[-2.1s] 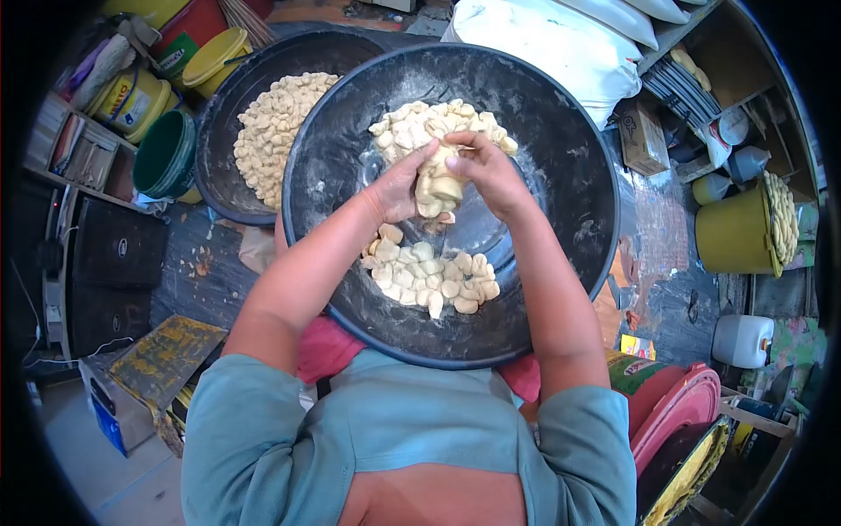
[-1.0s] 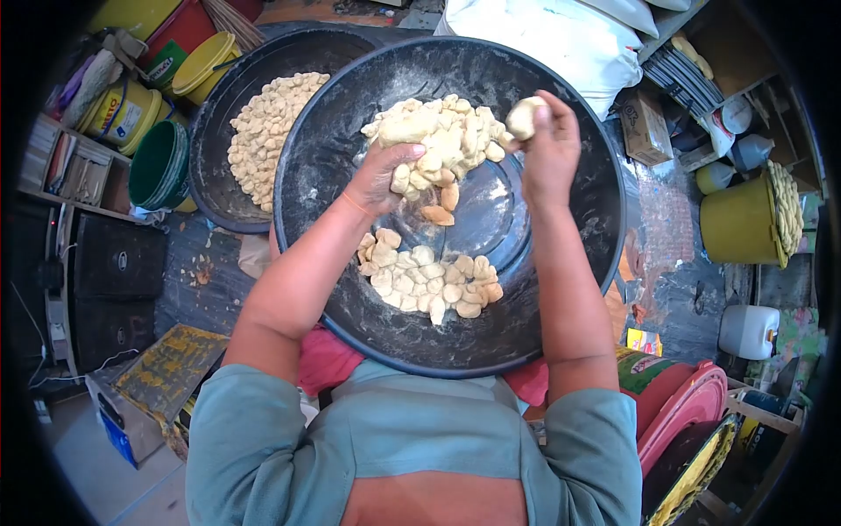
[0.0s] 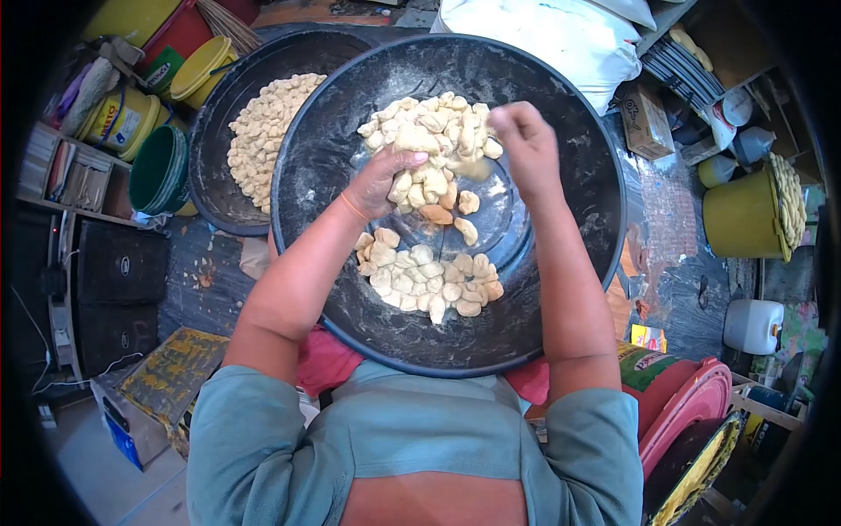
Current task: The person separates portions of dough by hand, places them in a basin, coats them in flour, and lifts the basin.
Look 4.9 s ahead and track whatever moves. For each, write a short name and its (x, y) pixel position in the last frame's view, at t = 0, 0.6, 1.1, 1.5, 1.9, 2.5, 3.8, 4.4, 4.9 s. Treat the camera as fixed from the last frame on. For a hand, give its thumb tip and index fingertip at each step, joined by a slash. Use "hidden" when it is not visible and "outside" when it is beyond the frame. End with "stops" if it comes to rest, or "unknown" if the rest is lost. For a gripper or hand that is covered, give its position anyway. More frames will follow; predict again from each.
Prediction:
clump of dough pieces: (419, 167) (431, 170) (431, 187) (432, 181) (430, 174) (421, 166) (417, 158) (410, 157) (427, 161)
left hand: (423, 148)/(442, 141) (436, 169)/(443, 130) (440, 190)/(449, 129) (433, 191)/(446, 125) (432, 183)/(446, 133) (412, 165)/(443, 139) (403, 152)/(429, 125) (408, 160)/(421, 131) (421, 176)/(426, 135)
right hand: (492, 119)/(490, 118) (458, 151)/(457, 136) (435, 167)/(434, 149) (447, 178)/(448, 154) (454, 159)/(447, 143) (503, 113)/(496, 104) (458, 153)/(456, 129) (467, 142)/(466, 135) (454, 142)/(459, 133)

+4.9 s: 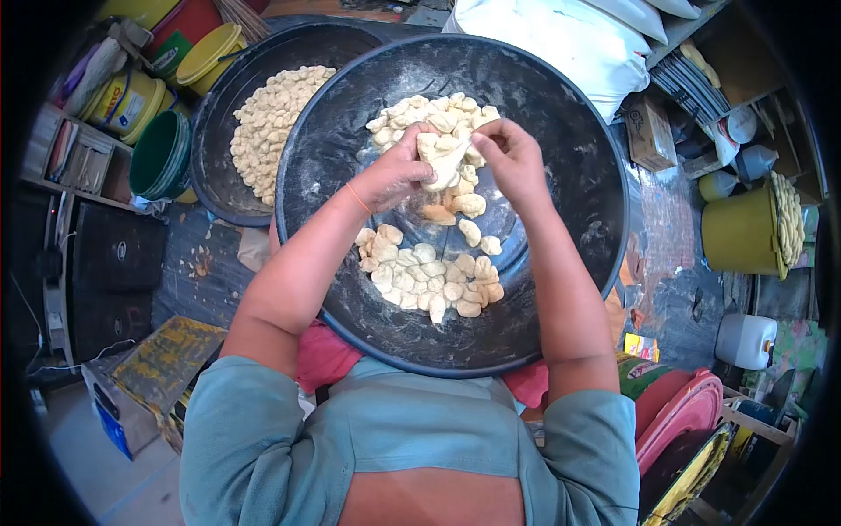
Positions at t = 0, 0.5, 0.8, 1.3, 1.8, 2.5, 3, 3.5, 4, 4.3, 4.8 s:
clump of dough pieces: (439, 160) (432, 159) (437, 148) (434, 143) (417, 142) hidden hidden hidden hidden hidden hidden
clump of dough pieces: hidden hidden (380, 242) (380, 242) (380, 242) (384, 252) (401, 169) (408, 164) (412, 164) (421, 164) (402, 166)
left hand: (433, 176)/(439, 135) (429, 163)/(434, 130) (437, 166)/(438, 132) (439, 157)/(431, 131) (423, 141)/(434, 132) (383, 263)/(385, 238) (388, 160)/(385, 152) (392, 139)/(395, 143) (398, 147)/(411, 133) (412, 159)/(414, 145) (403, 160)/(398, 150)
right hand: (467, 144)/(472, 135) (495, 125)/(496, 117) (453, 161)/(455, 143) (472, 134)/(482, 130) (438, 175)/(442, 138) (451, 170)/(459, 163) (442, 178)/(433, 157) (447, 159)/(444, 158) (423, 180)/(431, 136) (447, 154)/(444, 141) (482, 144)/(472, 121)

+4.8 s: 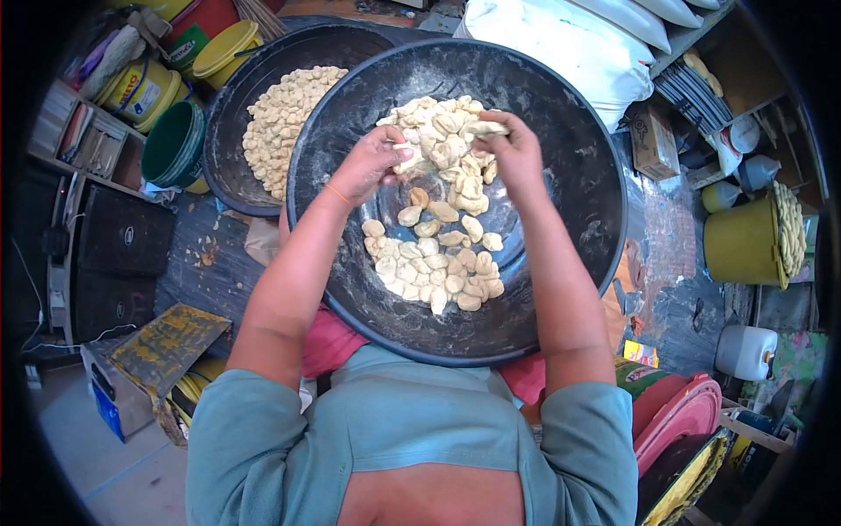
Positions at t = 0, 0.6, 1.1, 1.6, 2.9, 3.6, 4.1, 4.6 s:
clump of dough pieces: (467, 188) (447, 174) (446, 145) (438, 154) (431, 145) hidden hidden hidden
clump of dough pieces: hidden hidden hidden hidden hidden hidden (470, 175) (454, 148)
left hand: (411, 153)/(406, 144) (435, 168)/(433, 158) (432, 127)/(439, 122) (443, 150)/(454, 112) (430, 116)/(452, 127) (441, 183)/(440, 143) (469, 171)/(468, 157) (454, 130)/(459, 123)
right hand: (486, 140)/(477, 119) (444, 170)/(442, 153) (475, 139)/(475, 134) (454, 165)/(451, 132) (507, 139)/(489, 116) (396, 257)/(393, 240) (480, 177)/(483, 155) (464, 152)/(472, 125)

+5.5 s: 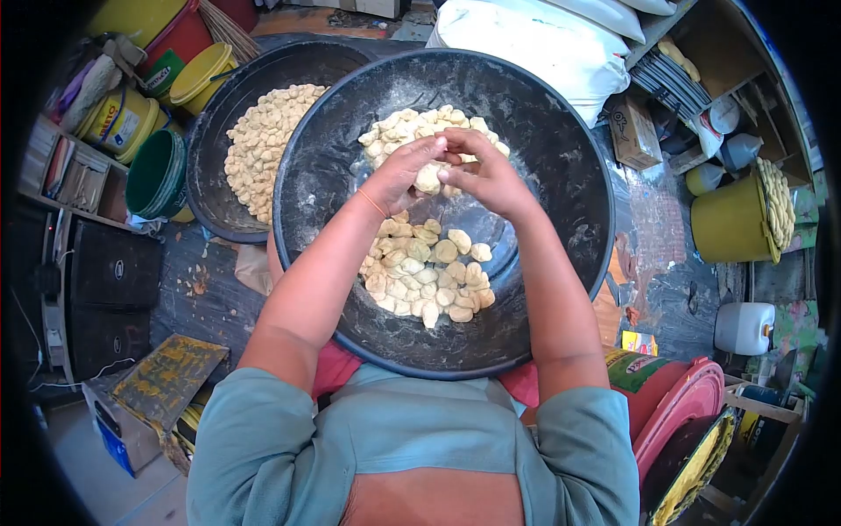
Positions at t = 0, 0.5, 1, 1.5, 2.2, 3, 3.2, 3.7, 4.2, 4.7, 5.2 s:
clump of dough pieces: hidden hidden hidden (442, 149) (440, 151) (429, 147) (443, 147) (405, 121) (412, 142) (427, 140) (426, 143)
left hand: (442, 138)/(458, 145) (438, 157)/(451, 131) (442, 149)/(445, 152) (432, 170)/(426, 160) (426, 151)/(428, 134) (420, 133)/(427, 118) (432, 132)/(449, 121) (393, 117)/(403, 113) (397, 124)/(430, 115) (407, 113)/(436, 108) (417, 122)/(434, 135)
right hand: (444, 172)/(440, 149) (442, 181)/(443, 152) (456, 170)/(459, 160) (437, 161)/(456, 130) (458, 151)/(465, 132) (533, 123)/(531, 105) (447, 162)/(454, 137) (513, 126)/(510, 114) (516, 123)/(507, 108) (473, 147)/(472, 130) (502, 121)/(501, 112)

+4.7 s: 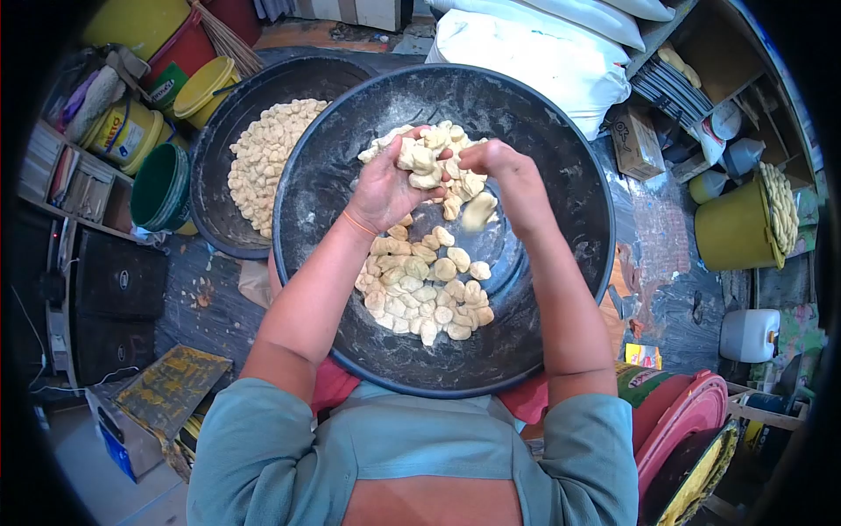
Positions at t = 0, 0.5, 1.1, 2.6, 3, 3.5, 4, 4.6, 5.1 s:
clump of dough pieces: hidden hidden hidden (452, 182) (443, 184) (436, 175) (429, 194) stops
left hand: (400, 135)/(430, 128) (412, 143)/(429, 155) (441, 175)/(439, 164) (423, 156)/(433, 166) (443, 182)/(436, 179) (419, 151)/(447, 155) (425, 164)/(454, 159) (438, 171)/(449, 160) (429, 172)/(448, 166)
right hand: (466, 168)/(465, 150) (495, 141)/(494, 131) (527, 127)/(504, 124) (467, 183)/(501, 158) (442, 189)/(452, 177) (433, 173)/(441, 134) (479, 149)/(485, 135) (498, 133)/(489, 132) (497, 137)/(492, 144)

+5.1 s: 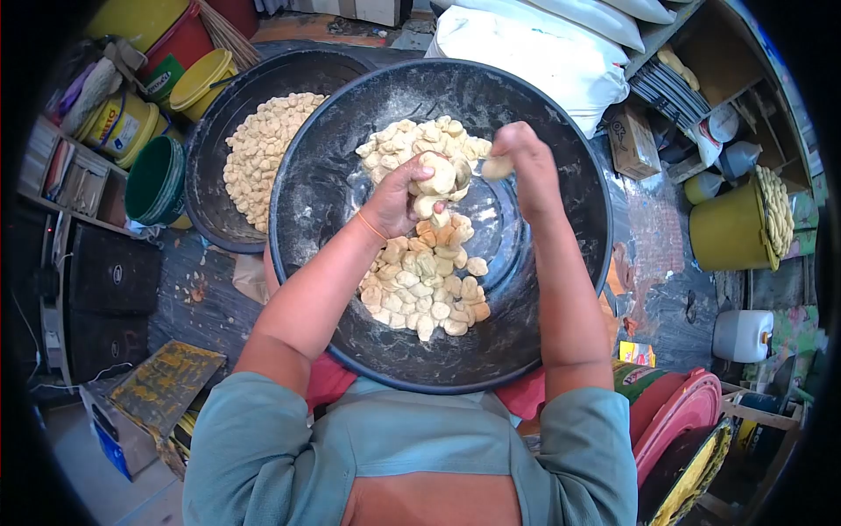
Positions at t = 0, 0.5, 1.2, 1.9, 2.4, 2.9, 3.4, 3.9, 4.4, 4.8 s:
clump of dough pieces: (434, 183) (437, 182) (445, 190) (446, 179) (422, 163) (400, 143) (412, 192) hidden hidden hidden
clump of dough pieces: hidden hidden hidden hidden hidden hidden hidden (430, 191) (423, 175) (418, 173)
left hand: (430, 166)/(449, 161) (430, 160)/(449, 158) (433, 186)/(452, 147) (451, 174)/(459, 170) (408, 151)/(426, 146) (409, 146)/(407, 128) (437, 164)/(443, 175) (427, 202)/(421, 179) (431, 156)/(431, 179) (422, 177)/(412, 179)
right hand: (500, 133)/(494, 140) (443, 183)/(444, 152) (447, 187)/(448, 176) (500, 131)/(491, 124) (552, 123)/(553, 112) (485, 139)/(476, 135) (454, 174)/(445, 168) (444, 202)/(443, 190) (462, 142)/(458, 142) (441, 207)/(438, 189)

